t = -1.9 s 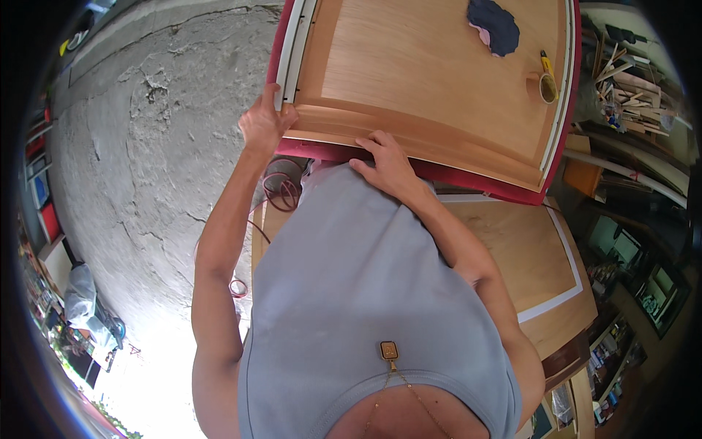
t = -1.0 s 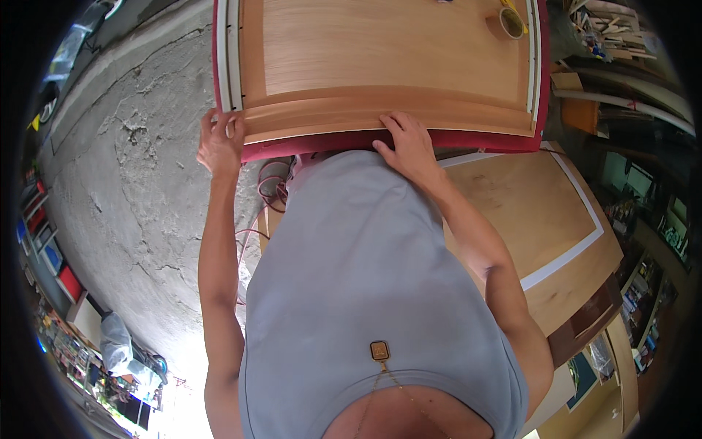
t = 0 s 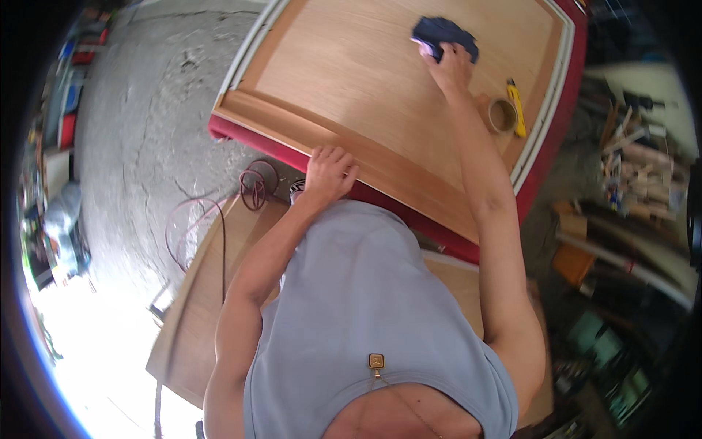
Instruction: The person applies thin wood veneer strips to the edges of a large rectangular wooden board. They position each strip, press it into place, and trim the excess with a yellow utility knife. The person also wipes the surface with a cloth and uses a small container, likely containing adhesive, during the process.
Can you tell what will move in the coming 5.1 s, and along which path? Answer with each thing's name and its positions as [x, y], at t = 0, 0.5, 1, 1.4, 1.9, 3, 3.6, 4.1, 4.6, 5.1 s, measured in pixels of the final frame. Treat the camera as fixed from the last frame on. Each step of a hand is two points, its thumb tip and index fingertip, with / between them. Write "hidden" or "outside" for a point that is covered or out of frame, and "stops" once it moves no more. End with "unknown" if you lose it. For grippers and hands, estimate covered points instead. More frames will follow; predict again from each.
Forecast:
pink and navy cloth: [444, 38] [460, 87] [391, 180] [334, 150] [379, 174] [446, 119] [442, 99] stops
yellow utility knife: [516, 108] [516, 108] [516, 108] [516, 108] [516, 108] [512, 96] [502, 174] [487, 232] [477, 237] [475, 238]
left hand: [349, 163]/[342, 161] [243, 113]/[235, 107] [243, 113]/[232, 100] [250, 114]/[237, 101] [245, 114]/[234, 101] [282, 132]/[268, 118] [459, 215]/[466, 204] [467, 214]/[463, 208] stops
right hand: [431, 52]/[442, 44] [471, 63]/[474, 52] [378, 171]/[373, 166] [319, 147]/[319, 144] [362, 165]/[364, 162] [505, 110]/[508, 101] [524, 103]/[525, 97] [486, 237]/[488, 238] [475, 244]/[478, 243] [474, 248]/[485, 238]

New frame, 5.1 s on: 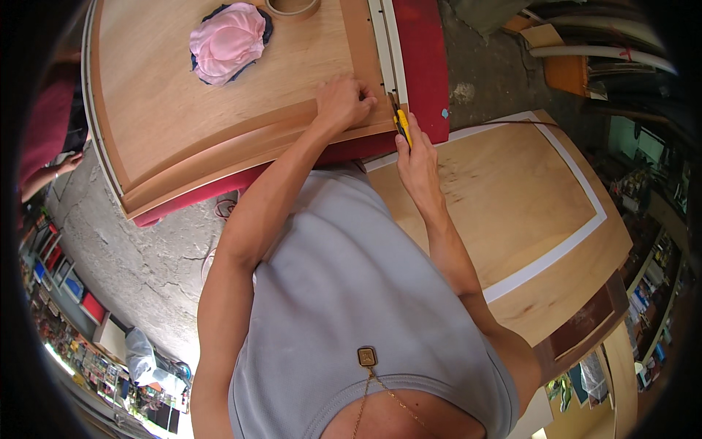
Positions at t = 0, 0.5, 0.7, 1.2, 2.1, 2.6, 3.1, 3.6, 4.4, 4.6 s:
yellow utility knife: [400, 122] [398, 123] [396, 122] [394, 123] [214, 175] [133, 227] [124, 230] [123, 231] [139, 167] [143, 96]
left hand: [372, 102]/[366, 102] [374, 102]/[367, 100] [374, 102]/[367, 100] [375, 103]/[368, 101] [200, 136]/[201, 130] [152, 177]/[155, 167] [157, 178]/[158, 172] [155, 180]/[158, 175] [161, 183]/[161, 168] [175, 174]/[175, 162]
right hand: [402, 135]/[412, 114] [400, 139]/[410, 112] [400, 142]/[408, 111] [401, 147]/[406, 114] [258, 180]/[264, 160] [140, 224]/[147, 204] [132, 224]/[142, 206] [132, 223]/[143, 208] [191, 147]/[203, 137] [186, 89]/[184, 64]

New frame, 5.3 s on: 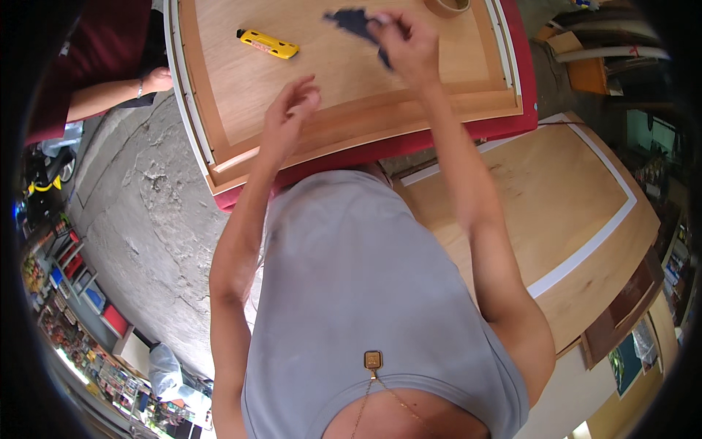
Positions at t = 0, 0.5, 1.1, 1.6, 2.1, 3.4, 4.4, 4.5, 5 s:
pink and navy cloth: [367, 30] [358, 149] [375, 126] [501, 112] [421, 117] [510, 107] [258, 114] [327, 76] [347, 68]
roll of brown tape: [448, 3] [448, 3] [448, 3] [448, 3] [448, 3] [448, 3] [448, 3] [448, 3] outside
left hand: [313, 100]/[317, 90] [249, 110]/[248, 102] [192, 117]/[178, 115] [183, 125]/[170, 126] [190, 121]/[177, 120] [186, 124]/[170, 124] [230, 146]/[223, 136] [243, 172]/[238, 160] [233, 169]/[221, 140]
right hand: [365, 33]/[363, 22] [362, 136]/[364, 127] [377, 122]/[380, 121] [499, 105]/[501, 104] [419, 115]/[421, 113] [506, 96]/[510, 94] [275, 100]/[277, 93] [328, 57]/[336, 51] [390, 14]/[398, 11]

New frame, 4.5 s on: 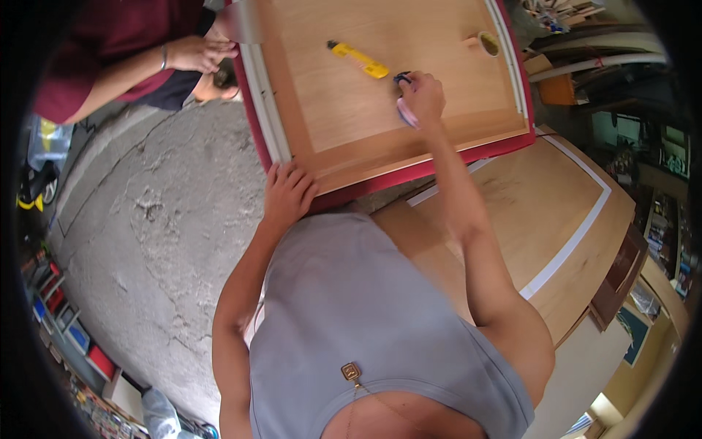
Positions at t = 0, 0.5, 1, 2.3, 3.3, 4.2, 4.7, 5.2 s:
pink and navy cloth: [407, 101] [426, 97] stops
roll of brown tape: [485, 44] [476, 45] [316, 127] outside outside outside outside [252, 2]
left hand: [312, 184]/[307, 171] [320, 176]/[304, 146] [302, 118]/[303, 110] outside outside outside outside outside
right hand: [398, 85]/[402, 80] [447, 57]/[451, 55] [290, 160]/[306, 146] outside outside outside outside [250, 16]/[263, 13]

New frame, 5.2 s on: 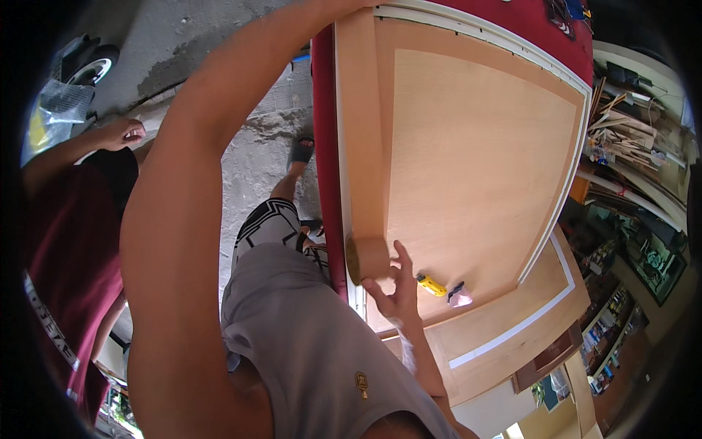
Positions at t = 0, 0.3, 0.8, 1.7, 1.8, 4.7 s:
roll of brown tape: [367, 259] [366, 282] [360, 278] [364, 287] [371, 287] [359, 356]
right hand: [363, 276]/[372, 257] [360, 268]/[348, 263] [373, 236]/[347, 253] [385, 279]/[373, 237] [348, 283]/[365, 253] [355, 341]/[351, 342]

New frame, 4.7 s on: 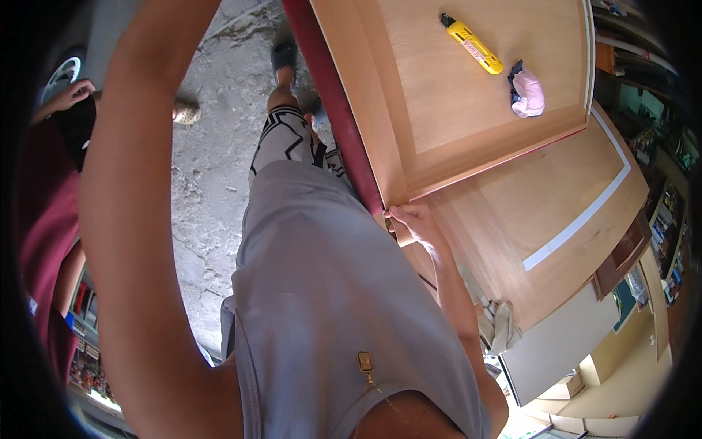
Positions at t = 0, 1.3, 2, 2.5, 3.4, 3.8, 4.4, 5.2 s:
yellow utility knife: [472, 44] [472, 44] [472, 44] [472, 44] [472, 44] [472, 44] [464, 48] [382, 225]
right hand: [389, 209]/[384, 217] [387, 209]/[405, 203] [386, 207]/[401, 202] [389, 208]/[394, 210] [362, 170]/[379, 170] [309, 34]/[335, 38] [452, 54]/[465, 42] [365, 219]/[360, 226]

